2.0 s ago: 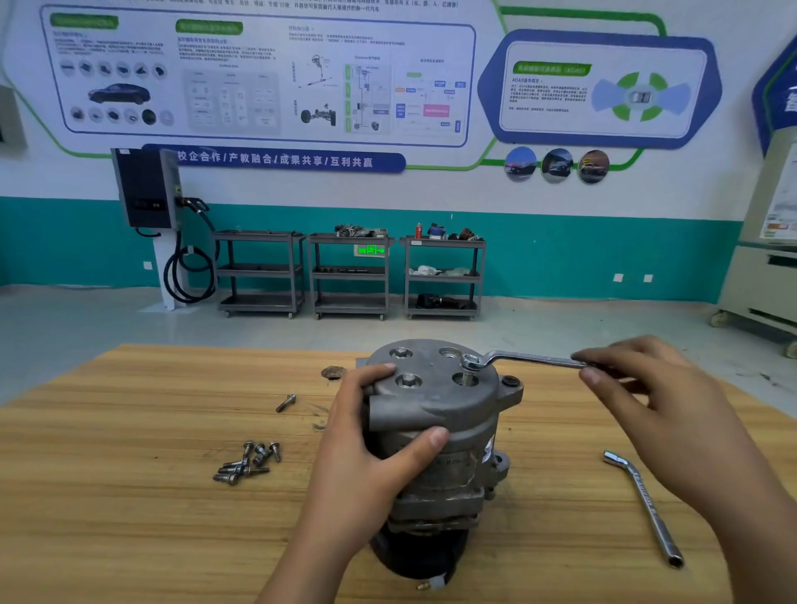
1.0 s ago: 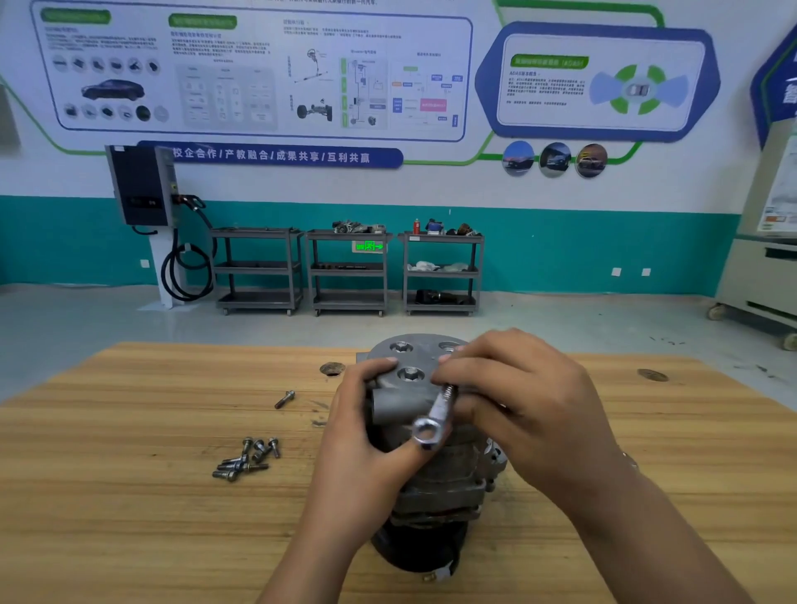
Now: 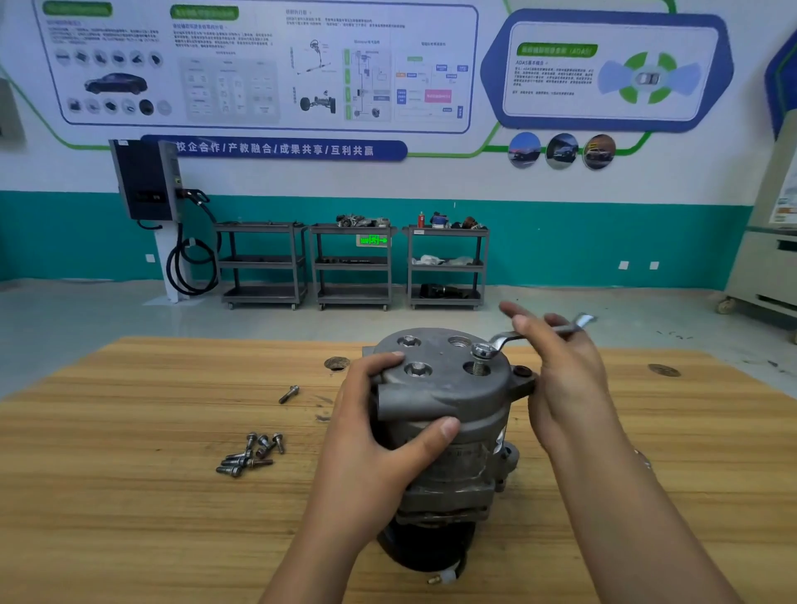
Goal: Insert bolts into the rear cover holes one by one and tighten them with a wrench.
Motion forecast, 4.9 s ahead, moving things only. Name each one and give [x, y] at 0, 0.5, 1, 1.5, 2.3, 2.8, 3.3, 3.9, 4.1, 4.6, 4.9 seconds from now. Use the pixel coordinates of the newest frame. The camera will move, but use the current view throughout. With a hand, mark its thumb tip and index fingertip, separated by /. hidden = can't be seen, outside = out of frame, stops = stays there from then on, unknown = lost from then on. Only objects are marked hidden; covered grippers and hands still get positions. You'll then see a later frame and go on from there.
silver offset ring wrench: [538, 333] [524, 408] [448, 314] [574, 357] [400, 324] [527, 330] [589, 394] [509, 402] [448, 374] [420, 324] [496, 323]
right hand: [510, 316]/[535, 312] [489, 386]/[474, 354] [437, 313]/[443, 316] [517, 326]/[549, 336] [416, 319]/[458, 342] [493, 317]/[496, 318] [506, 353]/[510, 348] [491, 364]/[449, 337] [469, 354]/[443, 337] [430, 316]/[462, 347] [462, 320]/[495, 348]

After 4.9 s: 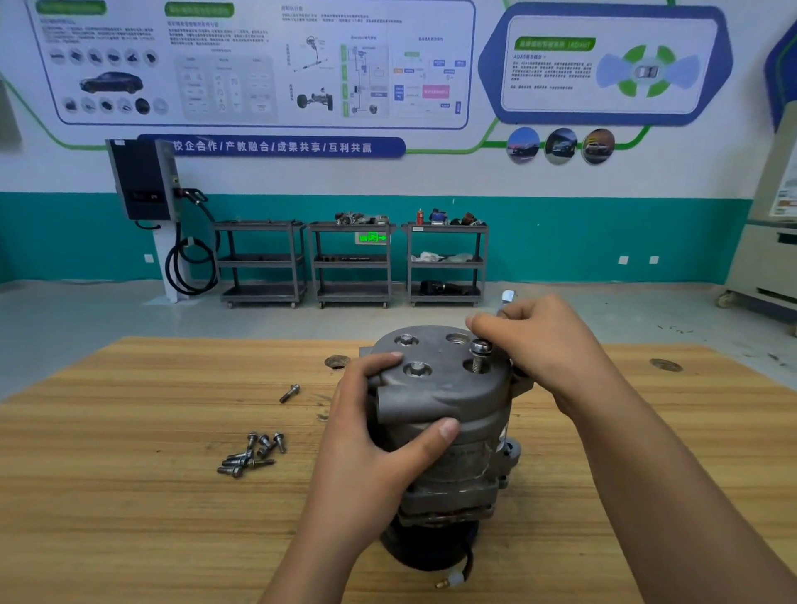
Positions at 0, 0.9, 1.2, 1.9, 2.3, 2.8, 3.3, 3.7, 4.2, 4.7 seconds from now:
silver offset ring wrench: [497, 319] [571, 346] [502, 385] [461, 310] [542, 328] [527, 394] [409, 303] [556, 339] [398, 356] [503, 325]
left hand: [462, 435]/[413, 358] [457, 436]/[409, 356] [460, 435]/[416, 358] [460, 434]/[408, 355] [458, 433]/[409, 354] [488, 441]/[419, 354] [477, 437]/[413, 356] [475, 436]/[411, 351] [482, 430]/[420, 355] [477, 438]/[410, 355]
right hand: [463, 317]/[497, 344] [650, 336]/[638, 328] [480, 415]/[486, 394] [420, 290]/[448, 303] [562, 313]/[560, 316] [497, 397]/[499, 386] [396, 302]/[410, 306] [553, 314]/[562, 314] [407, 344]/[394, 334] [486, 310]/[488, 318]

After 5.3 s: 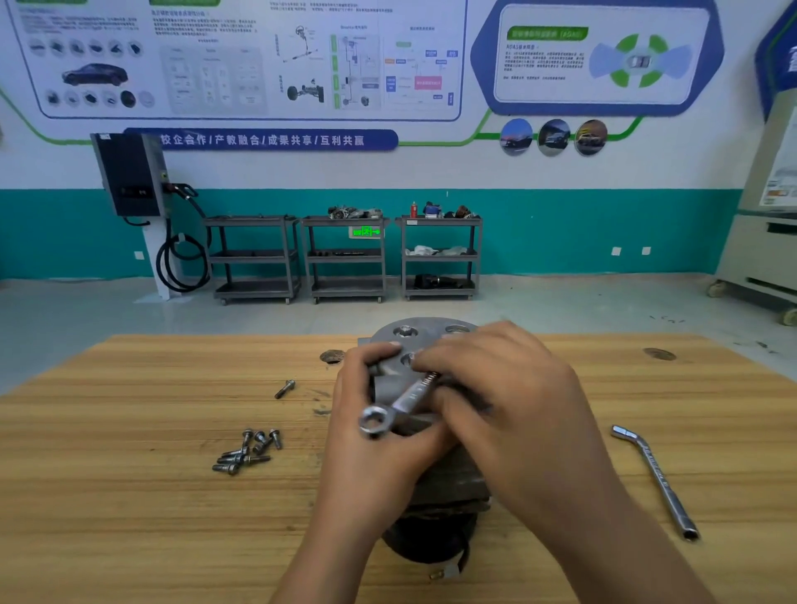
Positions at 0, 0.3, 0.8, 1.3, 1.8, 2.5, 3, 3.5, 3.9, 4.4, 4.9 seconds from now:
silver offset ring wrench: [420, 387] [376, 316] [556, 332] [450, 395] [480, 313] [379, 354] [584, 356] [380, 340] [550, 334] [387, 375] [547, 331]
right hand: [425, 375]/[409, 359] [361, 314]/[373, 322] [538, 309]/[552, 294] [439, 387]/[418, 353] [464, 299]/[476, 311] [387, 335]/[390, 335] [518, 320]/[525, 314] [416, 324]/[410, 323] [487, 313]/[479, 315] [436, 360]/[426, 330] [481, 317]/[494, 298]

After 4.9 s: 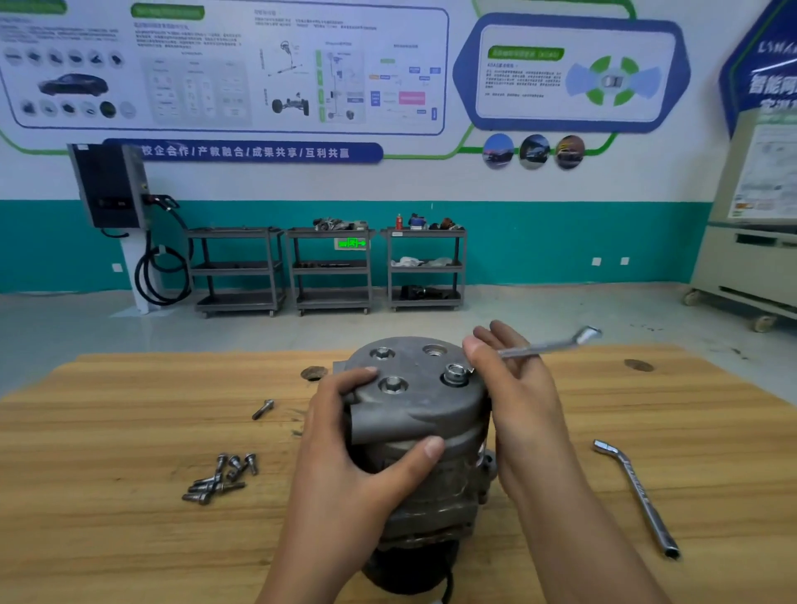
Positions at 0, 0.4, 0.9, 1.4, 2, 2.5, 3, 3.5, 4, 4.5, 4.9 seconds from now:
silver offset ring wrench: [526, 350] [421, 420] [478, 336] [421, 420] [498, 341] [364, 393] [507, 342] [551, 405] [366, 410] [391, 344] [415, 337]
right hand: [460, 337]/[473, 317] [436, 389]/[429, 337] [437, 337]/[442, 339] [444, 396]/[439, 354] [451, 341]/[474, 321] [425, 405]/[417, 362] [450, 334]/[517, 289] [531, 447]/[538, 392] [364, 374]/[374, 375] [393, 337]/[400, 339] [424, 346]/[440, 329]

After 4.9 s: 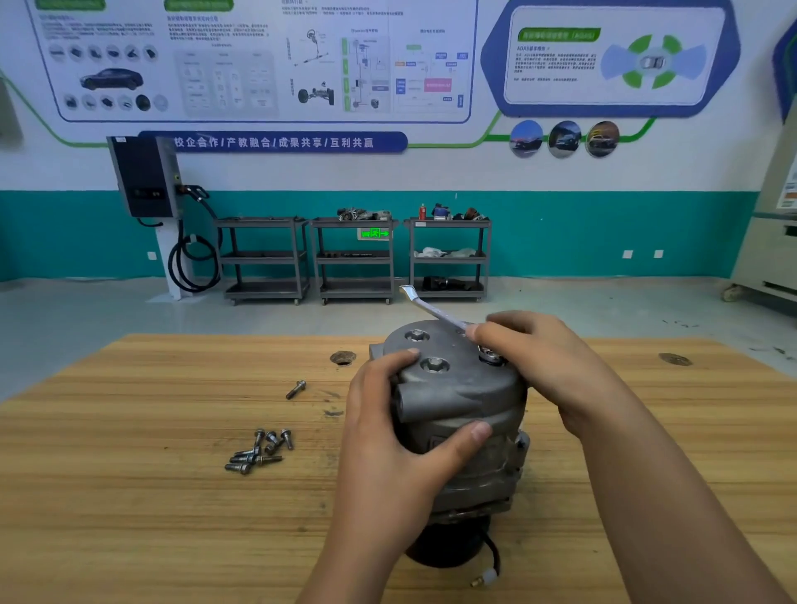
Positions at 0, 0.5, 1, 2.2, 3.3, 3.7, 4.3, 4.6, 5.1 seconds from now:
silver offset ring wrench: [450, 320] [459, 322] [473, 321] [588, 368] [561, 396] [555, 397] [556, 396] [626, 323] [550, 291]
steel hex bolt: [295, 390] [295, 390] [295, 390] [298, 386] [426, 251] [477, 316] [481, 327] [477, 326] [474, 323]
left hand: [502, 438]/[437, 352] [492, 446]/[424, 351] [485, 439]/[418, 348] [290, 375]/[290, 366] [437, 250]/[436, 230] [492, 324]/[498, 303] [487, 319]/[502, 311] [480, 322]/[487, 304] [473, 326]/[471, 303]
right hand: [459, 329]/[474, 314] [425, 314]/[421, 281] [453, 295]/[466, 266] [597, 350]/[574, 347] [570, 377]/[551, 385] [566, 378]/[546, 384] [562, 377]/[532, 383] [637, 305]/[624, 309] [560, 271]/[535, 278]

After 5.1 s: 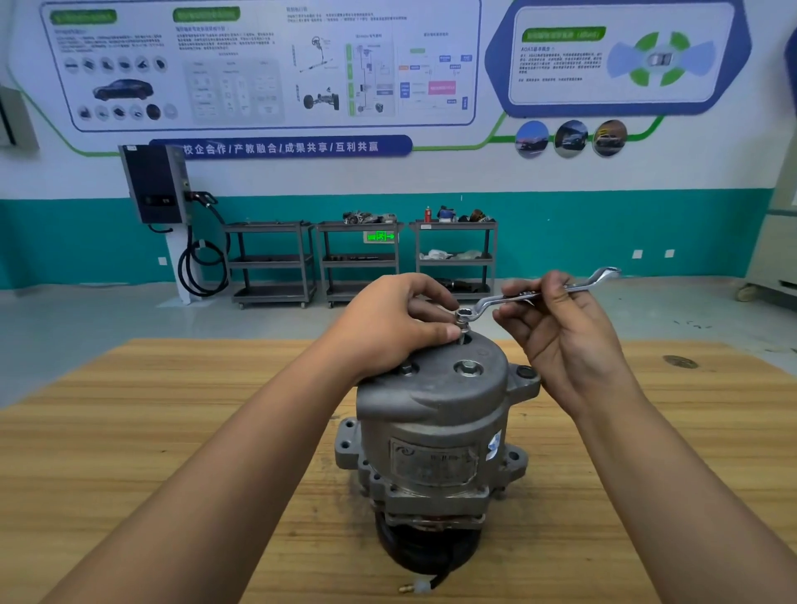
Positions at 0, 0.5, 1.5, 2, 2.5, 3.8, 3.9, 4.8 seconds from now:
silver offset ring wrench: [538, 294] [549, 317] [398, 331] [486, 299] [537, 356] [395, 335] [386, 311] [392, 340]
left hand: [460, 329]/[459, 307] [458, 310]/[446, 295] [437, 371]/[422, 346] [423, 381]/[414, 351] [440, 378]/[424, 349] stops
right hand: [548, 273]/[523, 280] [559, 301]/[541, 306] [403, 324]/[396, 317] [453, 301]/[456, 322] [506, 352]/[480, 320] [400, 323]/[398, 313] [385, 304]/[393, 307] [395, 325]/[388, 315]

